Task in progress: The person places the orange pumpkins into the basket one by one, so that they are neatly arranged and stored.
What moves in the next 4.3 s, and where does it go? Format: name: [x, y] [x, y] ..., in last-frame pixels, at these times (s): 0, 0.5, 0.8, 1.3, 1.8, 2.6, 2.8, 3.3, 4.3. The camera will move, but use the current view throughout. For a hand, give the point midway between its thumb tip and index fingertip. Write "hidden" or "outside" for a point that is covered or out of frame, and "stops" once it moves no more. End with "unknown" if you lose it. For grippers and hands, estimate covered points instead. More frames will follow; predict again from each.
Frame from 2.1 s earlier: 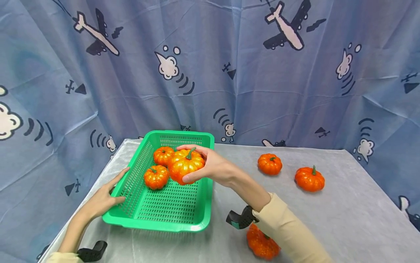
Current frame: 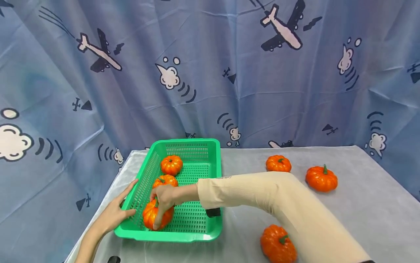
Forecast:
right hand: [160, 214] [159, 219] [158, 219] [159, 218] [153, 203] [167, 206] [170, 205] [180, 199] [222, 195]

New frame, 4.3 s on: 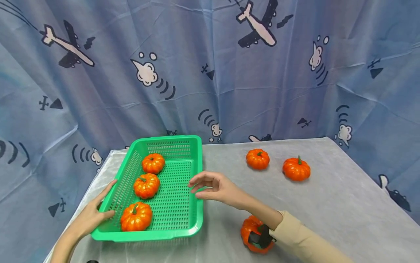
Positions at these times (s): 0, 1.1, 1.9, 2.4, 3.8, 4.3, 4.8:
orange pumpkin: [257, 235] [257, 235] [252, 236] [250, 215] [209, 153] [186, 154] [173, 158]
right hand: [200, 189] [269, 219] [254, 234] [252, 215] [212, 153] [188, 154] [176, 158]

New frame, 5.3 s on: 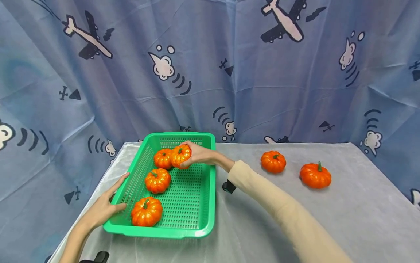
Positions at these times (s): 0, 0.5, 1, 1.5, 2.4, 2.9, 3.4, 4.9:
orange pumpkin: [182, 156] [186, 164] stops
right hand: [187, 157] [192, 164] [193, 164] [193, 164] [199, 139] [246, 146] [314, 159] [319, 169]

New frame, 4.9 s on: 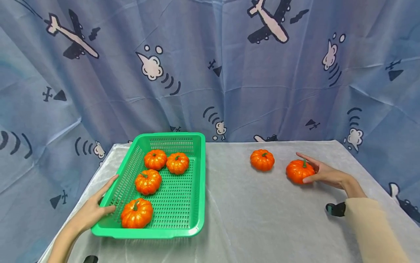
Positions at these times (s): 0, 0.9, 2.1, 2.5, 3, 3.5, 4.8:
orange pumpkin: [300, 172] [291, 148] [189, 157] [177, 165] [171, 172] [174, 179] [178, 181]
right hand: [306, 166] [291, 144] [191, 155] [179, 164] [173, 171] [177, 179] [180, 178]

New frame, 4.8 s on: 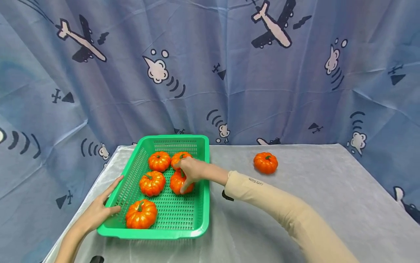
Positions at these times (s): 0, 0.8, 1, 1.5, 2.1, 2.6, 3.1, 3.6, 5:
orange pumpkin: [265, 163] [265, 163] [265, 163] [265, 163] [265, 163] [265, 163] [256, 161] [251, 154] [195, 165]
right hand: [184, 179] [223, 167] [251, 161] [296, 161] [299, 166] [283, 158] [260, 156] [252, 152] [192, 164]

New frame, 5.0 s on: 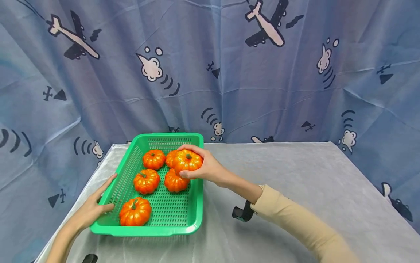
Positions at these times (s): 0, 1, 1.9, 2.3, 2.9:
orange pumpkin: [188, 163] [167, 187] [173, 205] [174, 212] [175, 212]
right hand: [186, 162] [168, 189] [177, 208] [179, 214] [179, 214]

